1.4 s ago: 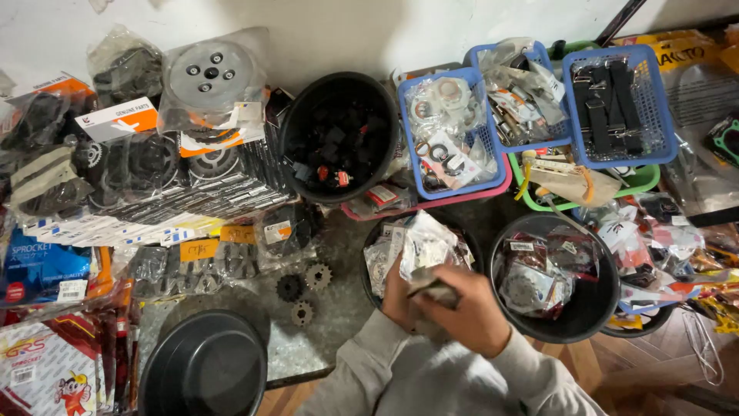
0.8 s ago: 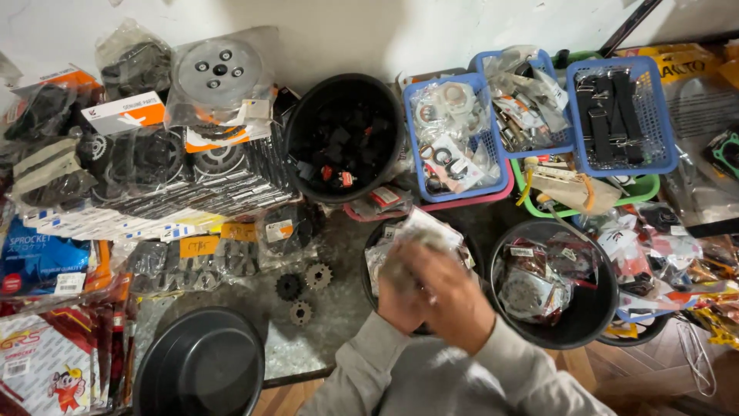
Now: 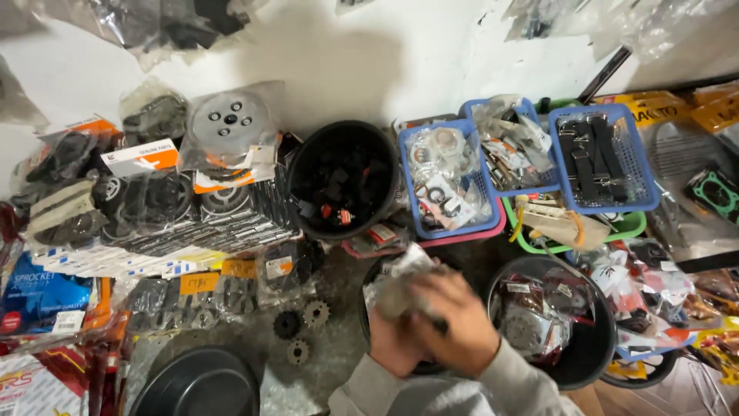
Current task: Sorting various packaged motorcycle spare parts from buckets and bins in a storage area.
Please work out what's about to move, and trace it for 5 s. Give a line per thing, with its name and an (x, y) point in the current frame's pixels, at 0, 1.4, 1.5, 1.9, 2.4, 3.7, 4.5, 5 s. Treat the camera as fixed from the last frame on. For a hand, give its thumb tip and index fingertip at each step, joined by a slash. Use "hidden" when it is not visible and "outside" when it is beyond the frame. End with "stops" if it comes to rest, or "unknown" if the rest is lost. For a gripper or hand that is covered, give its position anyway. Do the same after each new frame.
grey wiping rag: (402, 296) (440, 256) (411, 264) (419, 282) (393, 296) (433, 277) (434, 276) (405, 301)
sprocket in maroon and white packet: (406, 275) (425, 297) (421, 293) (407, 273) (421, 272) (420, 298) (421, 297) (421, 276)
left hand: (400, 277)/(431, 264) (402, 279)/(436, 268) (411, 281)/(429, 270) (377, 264)/(409, 255) (400, 279)/(427, 266) (406, 281)/(432, 273) (403, 283)/(428, 275) (377, 277)/(409, 291)
right hand: (416, 321)/(406, 289) (440, 272)/(443, 245) (422, 289)/(419, 262) (436, 312)/(424, 282) (399, 331)/(390, 302) (428, 277)/(434, 268) (429, 285)/(436, 278) (404, 320)/(410, 310)

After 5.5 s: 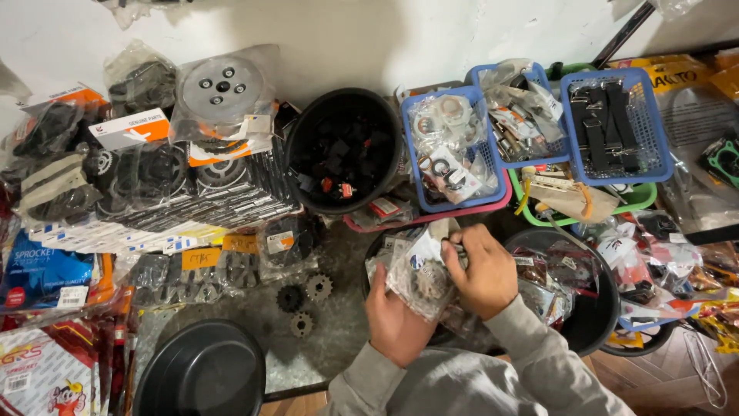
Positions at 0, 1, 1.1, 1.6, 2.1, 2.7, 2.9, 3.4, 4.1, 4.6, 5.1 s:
grey wiping rag: (450, 243) (459, 255) (472, 289) (484, 289) (448, 328) (394, 307) (435, 265) (395, 315) (430, 263) (427, 281) (488, 318)
sprocket in maroon and white packet: (423, 277) (416, 279) (415, 277) (431, 255) (404, 286) (415, 275) (412, 296) (425, 283) (421, 299) (413, 297) (387, 305)
left hand: (383, 262)/(428, 243) (367, 266)/(409, 249) (365, 264)/(410, 246) (374, 259)/(401, 248) (378, 257)/(419, 234) (387, 253)/(431, 232) (392, 255)/(433, 241) (398, 252)/(432, 235) (401, 251)/(438, 234) (405, 257)/(446, 241) (368, 275)/(400, 258)
right hand: (446, 248)/(454, 240) (469, 235)/(467, 249) (467, 255)/(465, 266) (459, 278)/(465, 271) (421, 298)/(427, 296) (389, 313)/(392, 305) (429, 263)/(433, 258) (415, 271)/(422, 267) (412, 291)/(414, 282) (423, 280)/(426, 276) (470, 294)/(470, 290)

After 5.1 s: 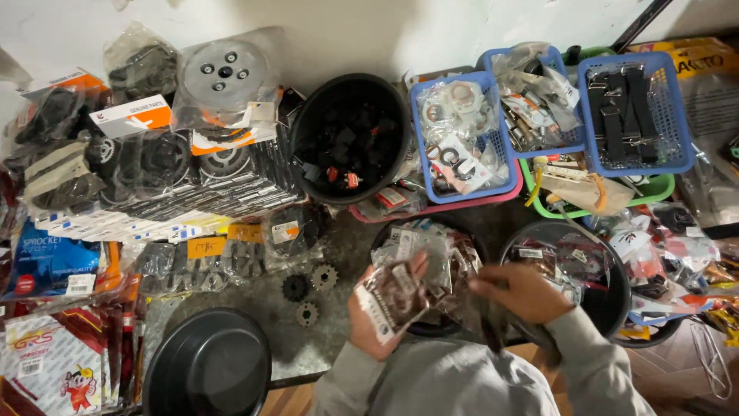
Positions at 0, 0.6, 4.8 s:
grey wiping rag: (494, 312) (477, 357) (563, 308)
sprocket in maroon and white packet: (391, 298) (444, 315) (417, 251)
left hand: (372, 267)/(405, 251) (404, 297)/(429, 297) unknown
right hand: (476, 288)/(476, 284) (464, 328)/(462, 335) (554, 296)/(569, 288)

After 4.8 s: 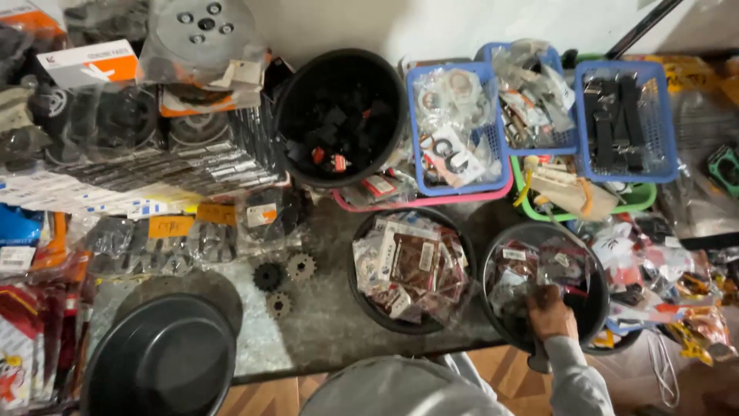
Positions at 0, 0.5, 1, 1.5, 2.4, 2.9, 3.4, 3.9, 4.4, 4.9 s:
grey wiping rag: (539, 312) (532, 314) (522, 318) (457, 324) (404, 331) (439, 274) (406, 308) (422, 277) (418, 281) (382, 319)
sprocket in crinkled maroon packet: (515, 296) (515, 296) (478, 291) (444, 287) (410, 273) (411, 290) (411, 271) (418, 263) (420, 260) (393, 256)
right hand: (532, 300)/(546, 293) (534, 299)/(543, 290) (545, 294)/(545, 291) (475, 313)/(478, 299) (408, 353)/(404, 315) (450, 291)/(444, 253) (407, 339)/(401, 305) (431, 306)/(420, 265) (409, 299)/(436, 246) (396, 356)/(380, 295)

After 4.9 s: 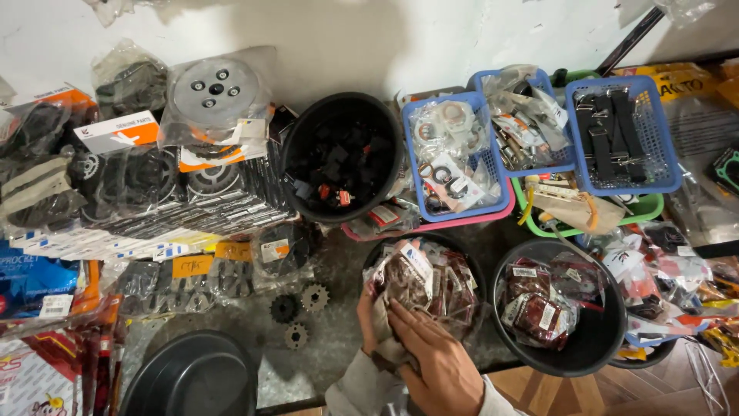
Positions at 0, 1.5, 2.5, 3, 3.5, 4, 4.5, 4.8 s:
grey wiping rag: (393, 335) (411, 304) (407, 316) (391, 308) (409, 295) (389, 332) (443, 269) (456, 329)
sprocket in crinkled maroon packet: (406, 275) (397, 282) (388, 281) (405, 277) (410, 285) (408, 286) (414, 305) (407, 299)
left hand: (381, 284)/(401, 266) (378, 293)/(390, 274) (355, 286)/(368, 271) (380, 313)/(404, 298) (391, 292)/(420, 276) (379, 278)/(410, 257) (401, 297)/(421, 260) (392, 289)/(414, 269)
right hand: (409, 372)/(390, 311) (411, 329)/(420, 281) (412, 346)/(400, 303) (391, 351)/(386, 297) (402, 311)/(413, 265) (387, 350)/(382, 309) (434, 281)/(438, 264) (442, 296)/(440, 301)

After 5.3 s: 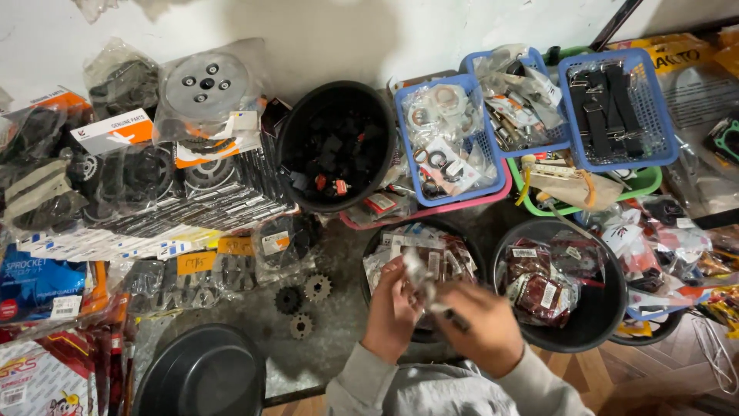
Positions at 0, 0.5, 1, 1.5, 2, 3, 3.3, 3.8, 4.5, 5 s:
grey wiping rag: (448, 314) (435, 346) (440, 266) (409, 299) (430, 291) (409, 295) (407, 329) (440, 312) (467, 359) (486, 377)
sprocket in crinkled maroon packet: (420, 281) (397, 294) (422, 291) (428, 279) (423, 303) (406, 295) (404, 276) (426, 336) (446, 323) (440, 339)
left hand: (396, 273)/(406, 257) (373, 267)/(414, 241) (401, 265)/(431, 259) (386, 274)/(430, 257) (392, 284)/(420, 281) (382, 284)/(411, 274) (365, 265)/(401, 264) (422, 318)/(441, 311) (417, 337)/(442, 320) (421, 351)/(435, 336)
right hand: (438, 315)/(435, 297) (446, 333)/(422, 302) (427, 296)/(444, 263) (424, 331)/(409, 305) (434, 310)/(430, 284) (421, 318)/(410, 282) (410, 344)/(395, 308) (447, 299)/(442, 265) (464, 372)/(464, 358) (466, 369)/(467, 356)

